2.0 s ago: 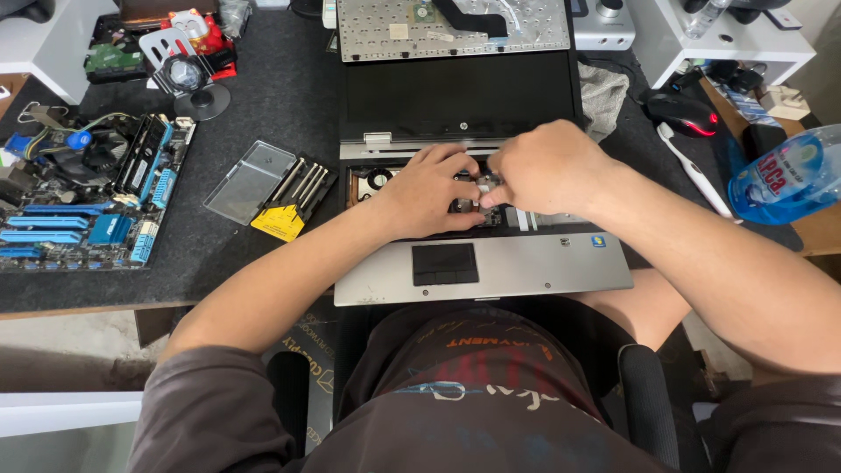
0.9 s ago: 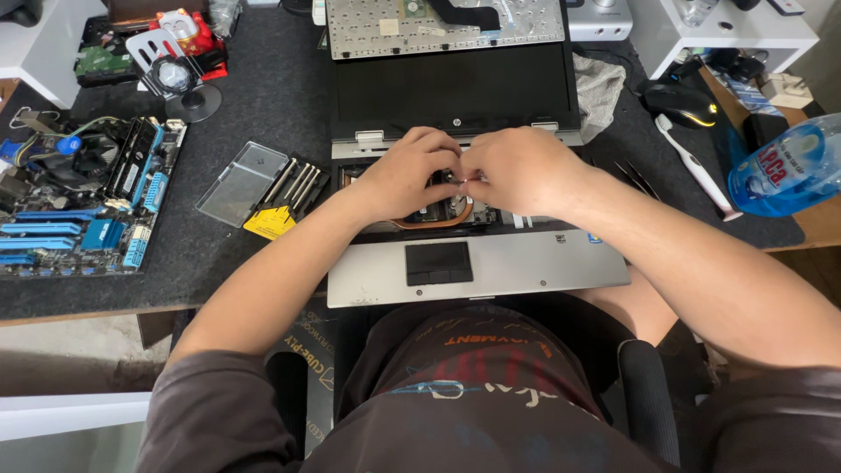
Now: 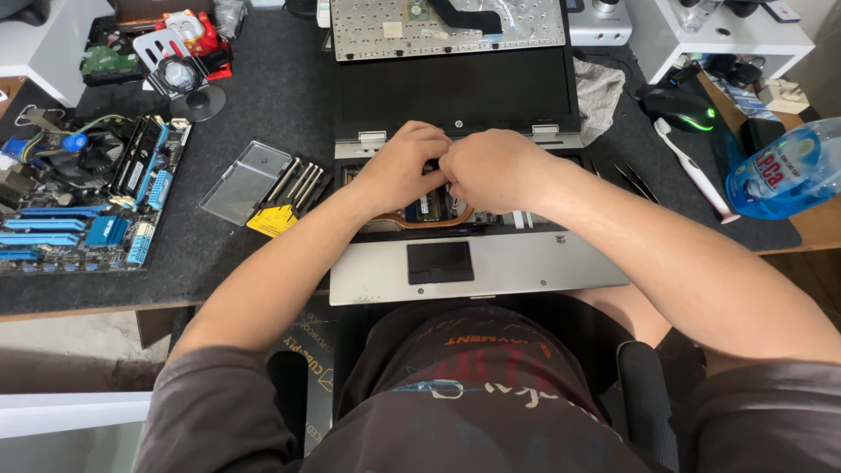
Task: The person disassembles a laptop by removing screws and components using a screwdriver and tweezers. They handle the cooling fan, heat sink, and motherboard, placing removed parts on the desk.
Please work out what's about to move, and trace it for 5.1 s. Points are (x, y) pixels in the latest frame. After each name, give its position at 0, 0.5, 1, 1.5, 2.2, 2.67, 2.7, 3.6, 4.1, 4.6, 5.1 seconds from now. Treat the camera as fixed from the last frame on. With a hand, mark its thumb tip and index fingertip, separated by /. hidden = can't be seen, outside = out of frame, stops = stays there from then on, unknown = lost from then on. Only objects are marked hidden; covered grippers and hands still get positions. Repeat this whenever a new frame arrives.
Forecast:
thin silver precision screwdriver: hidden hidden hidden hidden hidden (326, 182) (313, 191) (280, 196) (284, 190) hidden hidden
left hand: (452, 174)/(451, 167) (451, 164)/(447, 159) (442, 149)/(443, 147) (443, 148)/(444, 145) (349, 118)/(347, 119) (190, 191)/(199, 194) (199, 198)/(207, 200) (256, 227)/(253, 214) (264, 234)/(261, 211) stops
right hand: (451, 186)/(464, 188) (450, 197)/(470, 189) (447, 180)/(484, 182) (457, 174)/(491, 189) (460, 194)/(469, 193) (322, 179)/(335, 182) (308, 191)/(319, 188) (283, 192)/(287, 190) (306, 177)/(307, 175) (303, 194)/(302, 191) (300, 193)/(300, 194)

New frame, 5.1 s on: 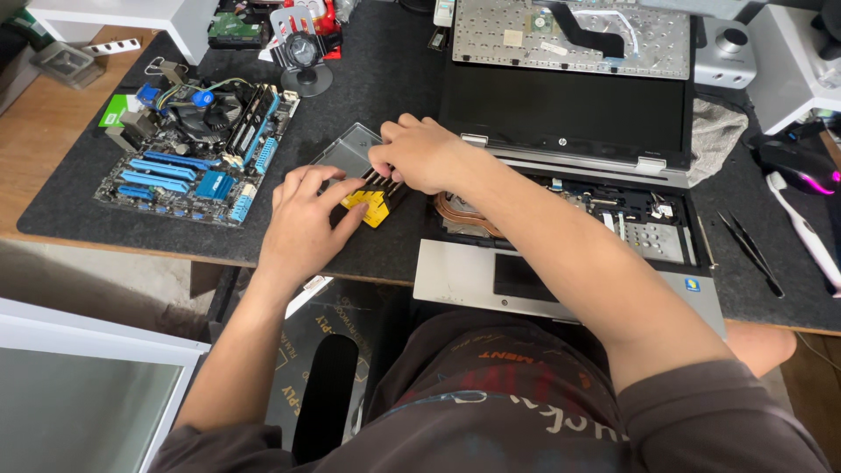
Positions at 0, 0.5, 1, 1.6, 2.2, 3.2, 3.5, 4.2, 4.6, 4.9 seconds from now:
small silver precision screwdriver: (378, 180) (377, 173) (386, 143) (606, 172) (574, 195) (556, 195) (558, 190) hidden hidden hidden
left hand: (362, 212)/(360, 187) (364, 198)/(361, 189) (356, 142)/(353, 140) (546, 189)/(544, 181) (524, 198)/(530, 192) stops
right hand: (394, 178)/(394, 179) (391, 179)/(392, 177) (390, 157)/(389, 144) (607, 170)/(611, 179) (577, 198)/(589, 212) (567, 201)/(573, 208) (565, 200)/(578, 202) (555, 213)/(565, 207) (556, 212)/(561, 204) (553, 205)/(570, 205)

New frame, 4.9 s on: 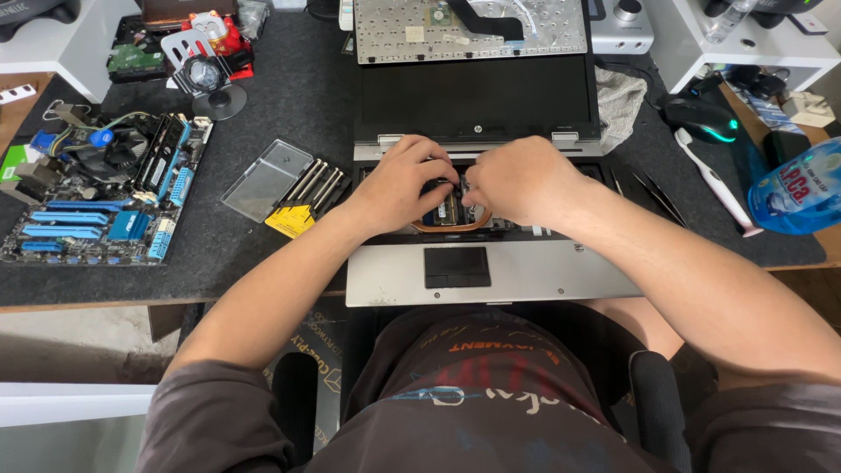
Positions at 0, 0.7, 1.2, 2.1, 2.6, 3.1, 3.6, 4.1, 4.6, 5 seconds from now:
small silver precision screwdriver: hidden hidden (477, 166) hidden hidden hidden (457, 153) stops
right hand: (469, 194)/(488, 190) (471, 190)/(481, 191) (481, 155)/(491, 161) (466, 167)/(493, 166) (462, 170)/(475, 161) (460, 170)/(468, 167) (457, 158)/(457, 150) (460, 157)/(457, 151) (461, 164)/(458, 159) (460, 162)/(460, 158)

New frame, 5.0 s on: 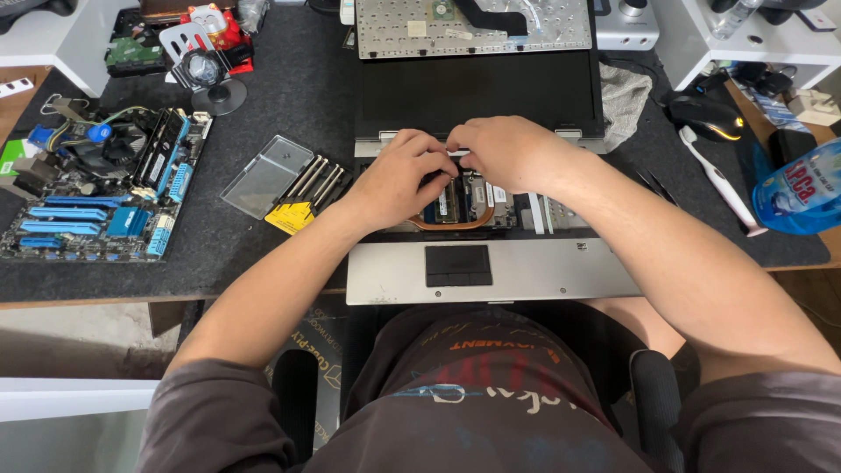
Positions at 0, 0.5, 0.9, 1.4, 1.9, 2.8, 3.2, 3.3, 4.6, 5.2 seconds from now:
small silver precision screwdriver: (459, 154) (462, 160) (465, 164) (469, 171) (466, 173) hidden hidden hidden hidden (607, 218)
left hand: (446, 178)/(450, 176) (445, 178)/(449, 176) (446, 178)/(448, 176) (444, 174)/(446, 172) (442, 173)/(445, 170) (442, 174)/(445, 170) (441, 174)/(444, 169) (440, 173)/(443, 168) (442, 175)/(446, 172) (492, 176)/(511, 165)
right hand: (463, 159)/(462, 155) (470, 166)/(469, 162) (484, 178)/(474, 159) (480, 177)/(470, 161) (480, 178)/(467, 163) (470, 192)/(474, 193) (476, 195)/(470, 192) (475, 193)/(469, 188) (467, 197)/(468, 197) (602, 202)/(594, 194)

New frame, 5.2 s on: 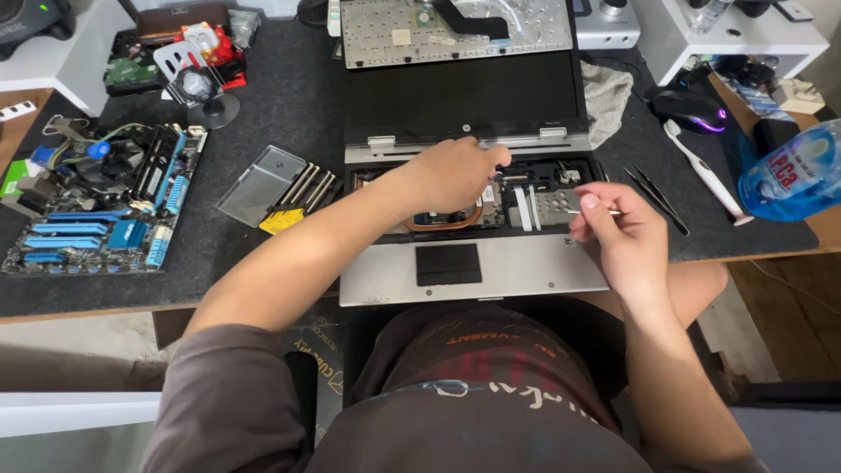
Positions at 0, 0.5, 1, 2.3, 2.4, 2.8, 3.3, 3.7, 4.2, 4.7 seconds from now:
small silver precision screwdriver: (594, 213) (596, 212) (589, 212) (406, 182) (404, 179) (405, 168) (404, 172) (404, 172) (361, 166) (365, 173)
left hand: (481, 177)/(499, 165) (509, 179)/(499, 163) (504, 177)/(510, 156) (391, 287)/(358, 226) (392, 291)/(357, 225) (412, 310)/(398, 226) (319, 234)/(318, 221) (319, 236)/(310, 219) (324, 238)/(318, 217) (328, 239)/(322, 219)
right hand: (588, 198)/(580, 190) (587, 196)/(580, 188) (583, 198)/(577, 189) (413, 184)/(404, 181) (411, 179)/(404, 175) (419, 171)/(408, 163) (412, 178)/(400, 168) (410, 178)/(398, 169) (366, 170)/(351, 158) (377, 177)/(360, 164)

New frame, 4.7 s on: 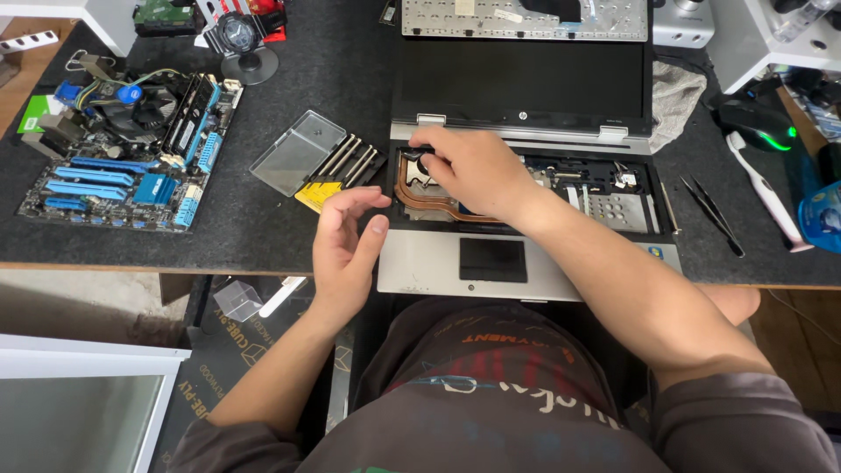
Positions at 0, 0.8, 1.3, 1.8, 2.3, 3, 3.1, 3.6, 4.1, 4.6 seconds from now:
left hand: (380, 218)/(375, 196) (380, 219)/(377, 198) (380, 219)/(378, 198) (380, 219)/(378, 198) (397, 202)/(394, 186) (408, 184)/(407, 180) (396, 180)/(395, 174) (429, 189)/(430, 178) (439, 187)/(429, 176) (427, 189)/(421, 177)
right hand: (431, 157)/(414, 140) (417, 163)/(449, 164) (416, 175)/(441, 171) (419, 177)/(424, 178) (410, 167)/(410, 164) (408, 170)/(411, 163) (406, 161)/(408, 158) (429, 177)/(414, 165) (418, 168)/(417, 155) (421, 149)/(427, 147)

